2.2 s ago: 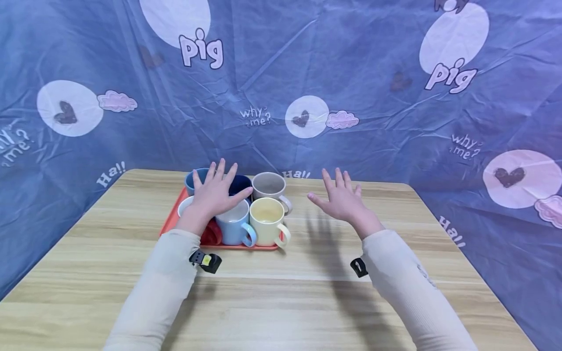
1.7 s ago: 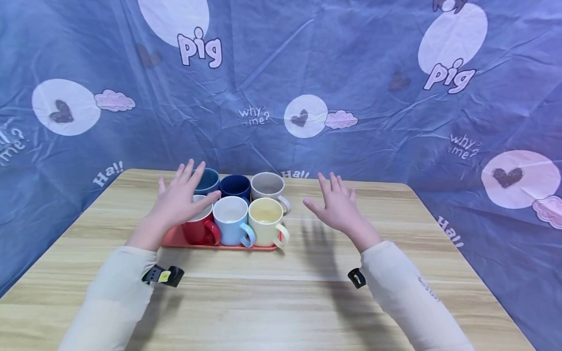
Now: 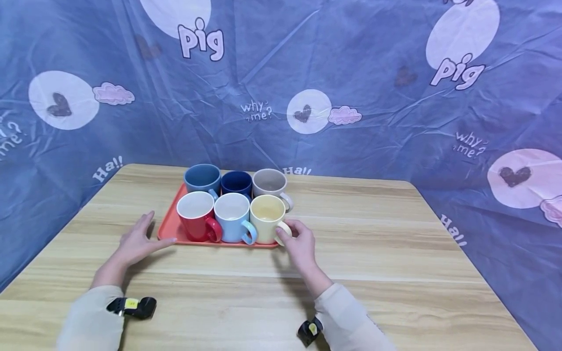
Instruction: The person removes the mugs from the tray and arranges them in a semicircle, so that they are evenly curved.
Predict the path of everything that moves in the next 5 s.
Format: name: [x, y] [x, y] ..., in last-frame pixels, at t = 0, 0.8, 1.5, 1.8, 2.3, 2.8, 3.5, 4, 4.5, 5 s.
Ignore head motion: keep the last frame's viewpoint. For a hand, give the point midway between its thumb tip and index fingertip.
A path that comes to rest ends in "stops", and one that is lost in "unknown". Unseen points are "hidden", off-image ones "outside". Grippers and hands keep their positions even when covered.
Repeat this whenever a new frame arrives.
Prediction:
pale yellow mug: [268, 218] [268, 218] [268, 218] [267, 218] [268, 217] [271, 214] [302, 190] [334, 172] [353, 170] [358, 172]
right hand: [284, 227] [286, 227] [285, 225] [285, 227] [285, 228] [293, 226] [326, 202] [355, 180] [372, 175] [374, 174]

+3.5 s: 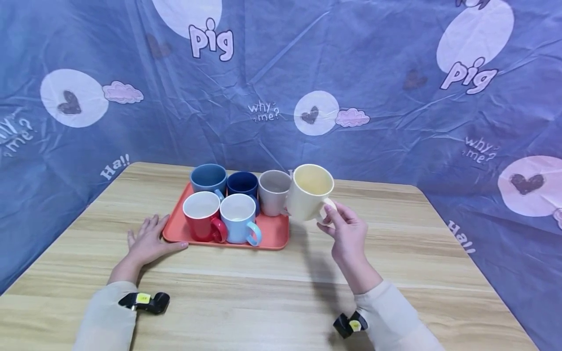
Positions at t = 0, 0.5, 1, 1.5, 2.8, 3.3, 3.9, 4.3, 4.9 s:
pale yellow mug: [310, 192] [342, 174] [361, 172] [366, 174] [365, 190] stops
right hand: [333, 204] [363, 183] [380, 178] [382, 177] [379, 192] [380, 193] [379, 195] [384, 194] [393, 187]

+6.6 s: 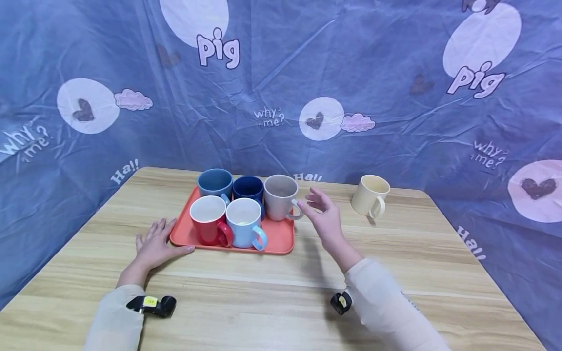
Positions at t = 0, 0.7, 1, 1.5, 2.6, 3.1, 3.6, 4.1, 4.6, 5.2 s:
light blue mug with white interior: [244, 222] [244, 222] [244, 222] [244, 223] [244, 222] [246, 222] [250, 217] [259, 204] [279, 177] [326, 154]
right hand: [310, 196] [278, 220] [268, 227] [260, 231] [259, 231] [261, 230] [269, 226] [282, 213] [306, 183] [350, 162]

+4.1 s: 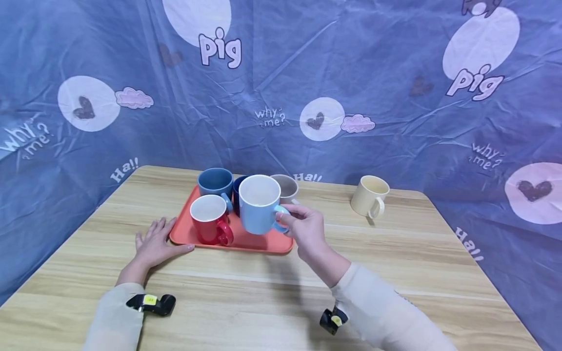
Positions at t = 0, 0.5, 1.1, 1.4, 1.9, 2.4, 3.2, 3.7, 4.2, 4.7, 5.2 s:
light blue mug with white interior: [260, 204] [280, 176] [327, 154] [343, 155] [355, 171] [350, 185] [342, 195] stops
right hand: [283, 212] [307, 183] [351, 162] [365, 163] [374, 180] [368, 195] [359, 203] stops

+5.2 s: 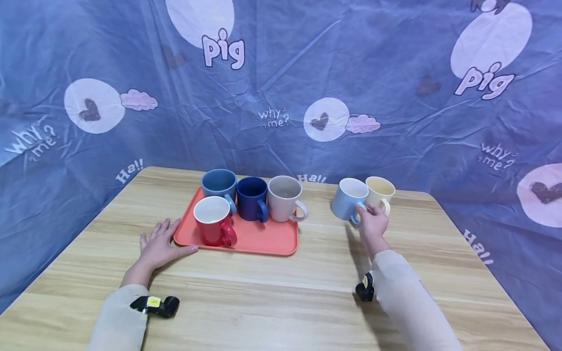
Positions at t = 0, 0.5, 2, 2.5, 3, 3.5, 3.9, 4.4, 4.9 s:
right hand: [368, 205] [372, 194] [295, 177] [267, 191] [247, 207] [236, 219] [231, 226] stops

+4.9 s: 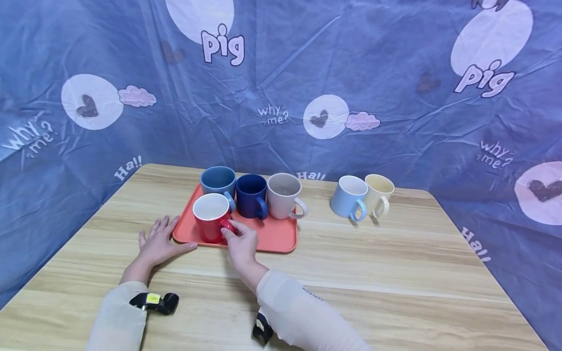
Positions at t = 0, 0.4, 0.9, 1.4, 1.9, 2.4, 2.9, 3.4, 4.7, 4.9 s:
red mug with white interior: [212, 217] [212, 218] [212, 218] [211, 215] [219, 201] [234, 190] [263, 194] [296, 194] [404, 197] [415, 199]
right hand: [228, 225] [228, 226] [228, 225] [230, 221] [241, 206] [261, 196] [292, 200] [330, 201] [440, 211] [449, 214]

